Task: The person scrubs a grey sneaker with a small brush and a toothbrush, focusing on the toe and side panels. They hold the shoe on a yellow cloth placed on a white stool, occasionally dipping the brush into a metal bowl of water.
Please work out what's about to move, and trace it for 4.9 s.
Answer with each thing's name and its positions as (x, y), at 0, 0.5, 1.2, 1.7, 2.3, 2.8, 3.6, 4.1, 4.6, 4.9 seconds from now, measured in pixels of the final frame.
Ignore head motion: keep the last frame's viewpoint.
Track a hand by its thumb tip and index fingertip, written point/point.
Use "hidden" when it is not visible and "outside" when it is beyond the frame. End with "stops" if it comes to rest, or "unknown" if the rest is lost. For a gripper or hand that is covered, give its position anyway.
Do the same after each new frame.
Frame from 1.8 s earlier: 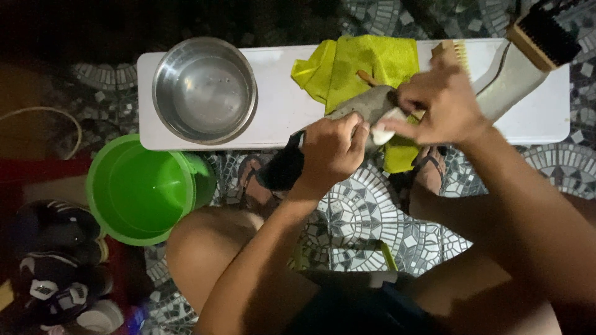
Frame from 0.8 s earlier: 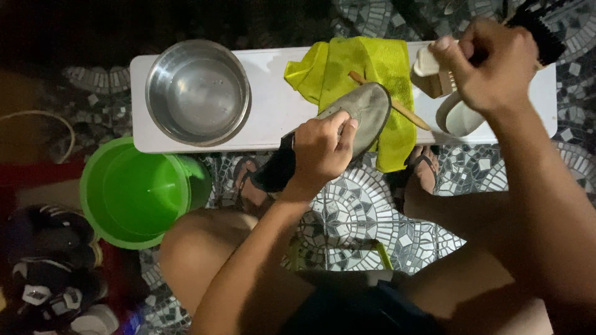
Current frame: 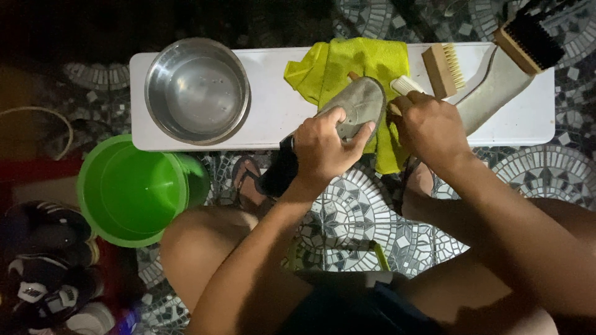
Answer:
grey sneaker with black stripes: (324, 136) (321, 134) (310, 139) (300, 157) (323, 134) (319, 136) stops
wooden toothbrush: (391, 107) (380, 63) (232, 105) (242, 103) (390, 62) (429, 71) (401, 92) (401, 84) stops
left hand: (371, 125)/(341, 127) (358, 114)/(335, 112) (320, 126)/(316, 126) (335, 133)/(335, 134) (344, 119)/(339, 124) (365, 130)/(337, 121) (367, 126)/(337, 127) (366, 125)/(337, 122) stops
right hand: (402, 117)/(400, 109) (406, 69)/(400, 67) (266, 103)/(254, 107) (277, 99)/(271, 95) (426, 63)/(410, 51) (465, 77)/(457, 65) (409, 80)/(441, 84) (412, 73)/(441, 80) (411, 72)/(441, 74) (409, 75)/(448, 77)

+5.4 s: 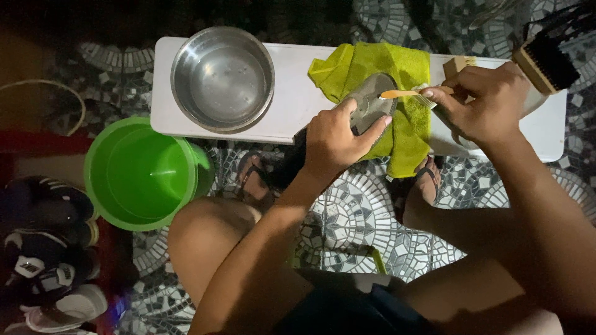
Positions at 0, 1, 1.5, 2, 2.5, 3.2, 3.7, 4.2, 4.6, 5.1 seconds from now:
grey sneaker with black stripes: (338, 132) (339, 133) (337, 133) (340, 133) (339, 135) (349, 136) (345, 134) (354, 127) (361, 126) (369, 127)
wooden toothbrush: (425, 92) (421, 100) (418, 108) (428, 104) (418, 115) (445, 113) (501, 96) (522, 69) (539, 94) (512, 122)
left hand: (388, 121)/(355, 119) (390, 133)/(359, 116) (389, 133)/(357, 113) (392, 137)/(361, 124) (391, 140)/(360, 127) (399, 157)/(368, 126) (406, 157)/(367, 137) (418, 147)/(378, 129) (427, 149)/(385, 127) (436, 151)/(393, 134)
right hand: (423, 89)/(455, 100) (419, 100)/(435, 99) (419, 105)/(432, 106) (417, 107)/(439, 101) (406, 122)/(429, 113) (425, 121)/(445, 116) (469, 100)/(494, 95) (489, 76)/(535, 73) (504, 96)/(539, 84) (468, 126)/(509, 108)

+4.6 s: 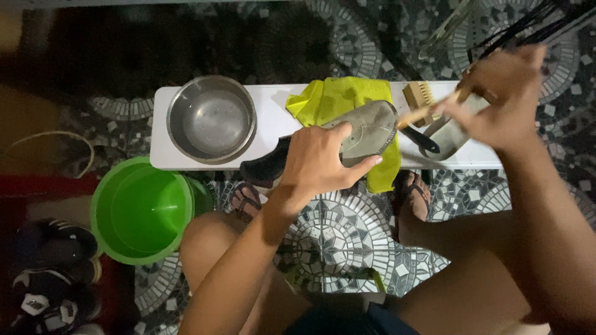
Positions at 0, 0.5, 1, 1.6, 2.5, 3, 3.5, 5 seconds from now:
grey sneaker with black stripes: (321, 146) (328, 146) (328, 142) (317, 151) (313, 154) stops
small white brush with black handle: (415, 135) (415, 135) (415, 135) (415, 125) (414, 115) (387, 127) (387, 123) (384, 132)
wooden toothbrush: (436, 106) (421, 127) (434, 114) (371, 113) (355, 119) stops
left hand: (378, 160)/(342, 145) (385, 161)/(350, 151) (384, 155)/(351, 142) (370, 150)/(334, 151) (363, 155)/(328, 154) (361, 158)/(333, 152) stops
right hand: (434, 111)/(465, 98) (411, 138)/(444, 120) (426, 127)/(461, 113) (377, 142)/(375, 118) (414, 119)/(418, 116) (390, 129)/(387, 136) (389, 128)/(386, 120) (385, 141)/(384, 131)

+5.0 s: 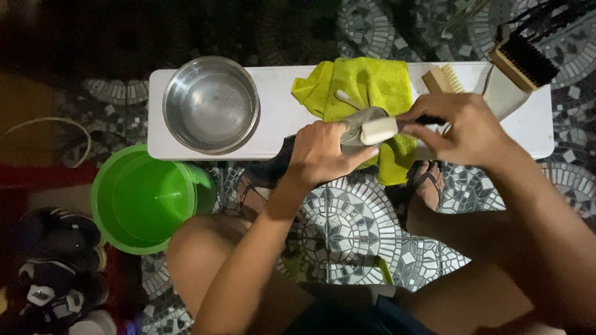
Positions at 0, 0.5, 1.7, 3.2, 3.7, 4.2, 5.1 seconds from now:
grey sneaker with black stripes: (319, 147) (320, 149) (321, 149) (304, 146) stops
small white brush with black handle: (402, 124) (408, 104) (438, 78) (423, 103) stops
wooden toothbrush: (365, 110) (365, 110) (365, 110) (411, 117) (400, 130) (409, 110) (405, 104)
left hand: (375, 153)/(346, 140) (375, 153)/(342, 146) (377, 158)/(343, 148) (362, 133)/(335, 134) (363, 133)/(336, 134) (360, 129)/(331, 133) (360, 132)/(330, 137)
right hand: (402, 134)/(402, 122) (405, 109)/(407, 98) (436, 81)/(440, 73) (409, 122)/(408, 127) (401, 136)/(399, 143) (408, 114)/(410, 119) (413, 106)/(415, 115)

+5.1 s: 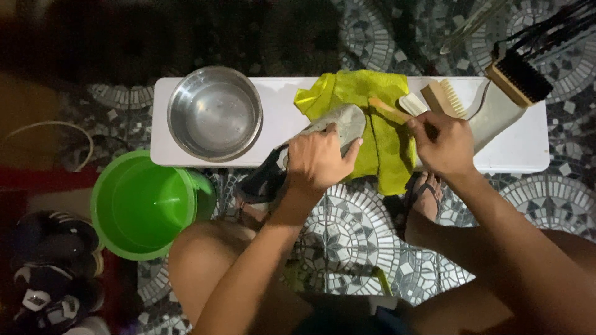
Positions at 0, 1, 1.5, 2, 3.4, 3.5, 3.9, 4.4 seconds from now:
grey sneaker with black stripes: (303, 154) (305, 157) (306, 156) (309, 154) (348, 158) (348, 161) (346, 162) (346, 165)
wooden toothbrush: (405, 118) (387, 122) (384, 130) (392, 144) (410, 148) (432, 111) (421, 126) (398, 158)
left hand: (361, 143)/(331, 147) (340, 147)/(331, 148) (340, 146)/(331, 148) (345, 146)/(333, 144) (364, 137)/(353, 145) (364, 137)/(353, 147) (363, 140)/(347, 149) (365, 144)/(354, 151)
right hand: (413, 119)/(415, 128) (394, 120)/(405, 130) (388, 125)/(399, 133) (388, 139)/(412, 140) (400, 158)/(440, 139) (425, 109)/(454, 100) (416, 127)/(449, 119) (390, 169)/(424, 141)

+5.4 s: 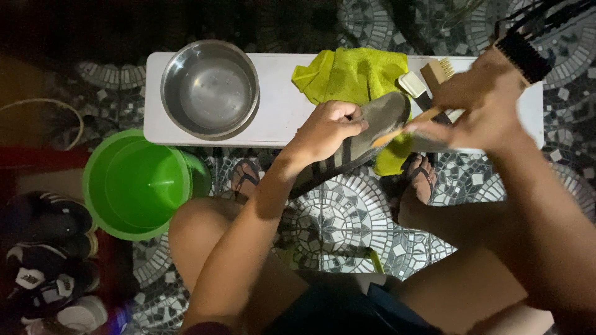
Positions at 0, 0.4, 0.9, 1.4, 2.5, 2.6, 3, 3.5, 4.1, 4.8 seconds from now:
grey sneaker with black stripes: (346, 145) (344, 131) (343, 129) (345, 128) (348, 124) (347, 125) (341, 124) (340, 121) (344, 117) (322, 123)
wooden toothbrush: (413, 123) (424, 103) (401, 104) (380, 122) (369, 93) (369, 88) (377, 95) (372, 109) (370, 108) (385, 64)
left hand: (367, 125)/(350, 133) (359, 109)/(342, 121) (331, 80)/(344, 110) (332, 78)/(345, 109) (305, 64)/(364, 68) (313, 64)/(348, 84) (345, 87)/(328, 96) (336, 91)/(346, 91) (362, 91)/(360, 101) (343, 102)/(333, 136)
right hand: (405, 132)/(423, 122) (417, 110)/(447, 95) (394, 109)/(422, 95) (370, 131)/(403, 110) (358, 139)/(381, 124) (350, 142)/(383, 125) (368, 132)/(391, 132) (360, 141)/(381, 146) (367, 145)/(386, 147) (402, 73)/(386, 91)

